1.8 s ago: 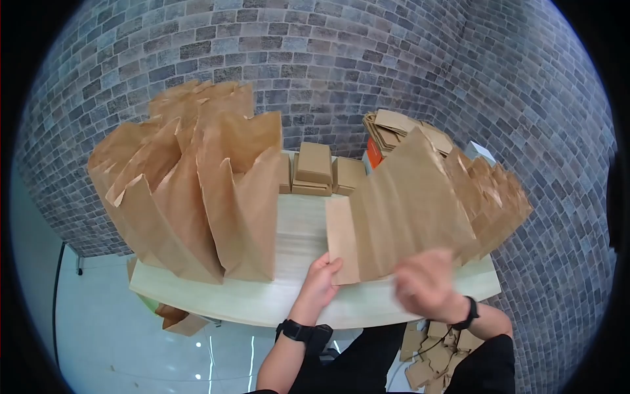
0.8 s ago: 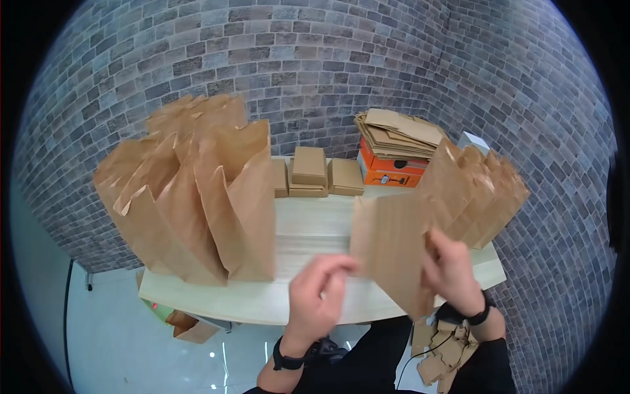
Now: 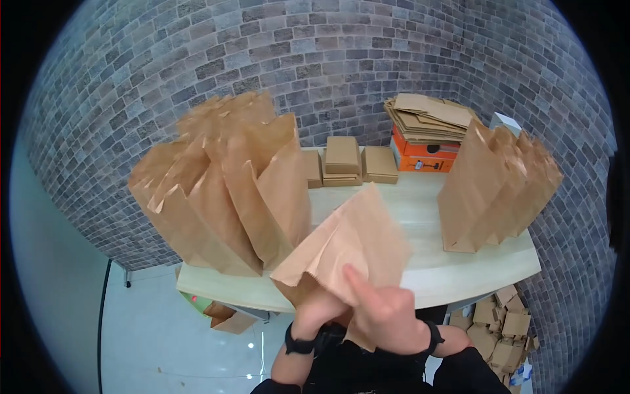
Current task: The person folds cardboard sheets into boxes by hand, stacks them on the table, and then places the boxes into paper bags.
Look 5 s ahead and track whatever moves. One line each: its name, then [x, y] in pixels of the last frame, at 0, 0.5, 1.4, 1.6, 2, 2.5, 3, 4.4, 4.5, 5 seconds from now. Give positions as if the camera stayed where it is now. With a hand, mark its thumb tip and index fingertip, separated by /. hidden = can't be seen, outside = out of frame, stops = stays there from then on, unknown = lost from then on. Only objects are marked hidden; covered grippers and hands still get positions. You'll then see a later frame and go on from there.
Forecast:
brown paper bag: [345, 251] [428, 233] [489, 233] [498, 221] [511, 219] [434, 231] [423, 240] [428, 194] stops
brown paper bag: [428, 108] [428, 108] [428, 108] [428, 108] [428, 108] [428, 108] [428, 108] hidden hidden [416, 106]
small cardboard box: [342, 155] [342, 155] [346, 148] [385, 143] [387, 152] [371, 113] [356, 224] hidden hidden hidden
small cardboard box: [380, 164] [380, 164] [380, 164] [380, 164] [388, 173] [375, 139] [370, 250] hidden hidden hidden
left hand: [357, 285]/[355, 260] [419, 291]/[432, 268] [363, 165]/[349, 152] [398, 163]/[384, 147] [400, 176]/[386, 156] [375, 146]/[344, 111] [337, 255]/[308, 222] [413, 259]/[414, 231] [412, 264]/[414, 237] [410, 259]/[414, 239]
right hand: [364, 297]/[354, 265] [435, 263]/[434, 224] [455, 305]/[450, 272] [458, 302]/[453, 270] [467, 295]/[462, 263] [444, 188]/[427, 178] [427, 181]/[412, 176] [379, 92]/[383, 97] [388, 94]/[393, 92] [418, 118]/[426, 116]

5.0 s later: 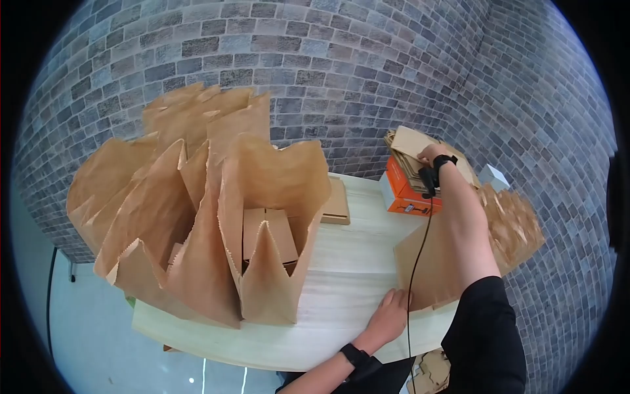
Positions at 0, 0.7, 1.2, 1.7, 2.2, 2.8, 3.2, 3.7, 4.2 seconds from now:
brown paper bag: [415, 144] [434, 120] [480, 267] [495, 293] [423, 309] [354, 333] [445, 314] [419, 314] [390, 350]
left hand: [402, 313]/[407, 293] [388, 270]/[387, 259] [411, 292]/[407, 266] [400, 302]/[400, 285] [392, 308]/[395, 301] [363, 329]/[362, 319] [385, 303]/[386, 286] [383, 322]/[387, 312] [400, 334]/[403, 322]
right hand: [417, 158]/[425, 158] [445, 117]/[449, 112] [482, 320]/[490, 312] [560, 289]/[535, 276] [522, 357]/[505, 298] outside/[460, 312] [459, 324]/[459, 303] [428, 325]/[435, 286] [380, 392]/[370, 374]

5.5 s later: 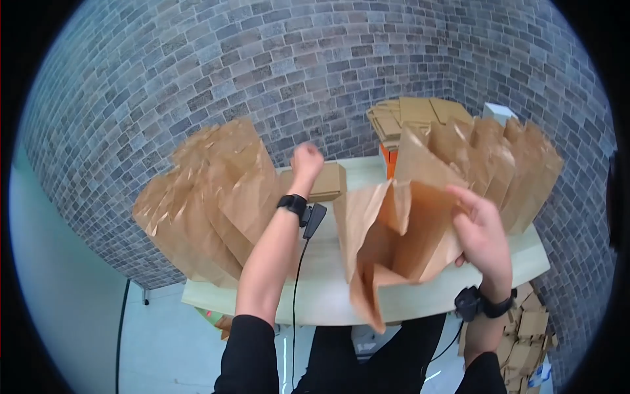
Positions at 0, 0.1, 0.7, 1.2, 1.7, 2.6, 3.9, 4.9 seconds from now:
brown paper bag: [396, 241] [394, 247] [396, 259] [398, 266] [403, 270] [360, 263] [365, 216] [376, 209]
small cardboard box: [285, 182] [288, 180] [293, 161] [325, 169] [328, 167] [256, 232] hidden hidden
small cardboard box: [328, 181] [328, 181] [328, 181] [328, 181] [339, 176] [282, 259] hidden hidden
left hand: [316, 150]/[314, 152] [312, 172]/[308, 172] [313, 172]/[287, 166] [346, 188]/[323, 173] [346, 190]/[325, 175] [218, 304]/[212, 242] [340, 258]/[328, 255] [367, 269]/[339, 240]
right hand: [457, 217]/[447, 192] [454, 226]/[445, 195] [462, 249]/[452, 212] [469, 254]/[465, 214] [469, 252]/[464, 214] [398, 214]/[388, 183] [419, 155]/[421, 170] [421, 278]/[418, 280]

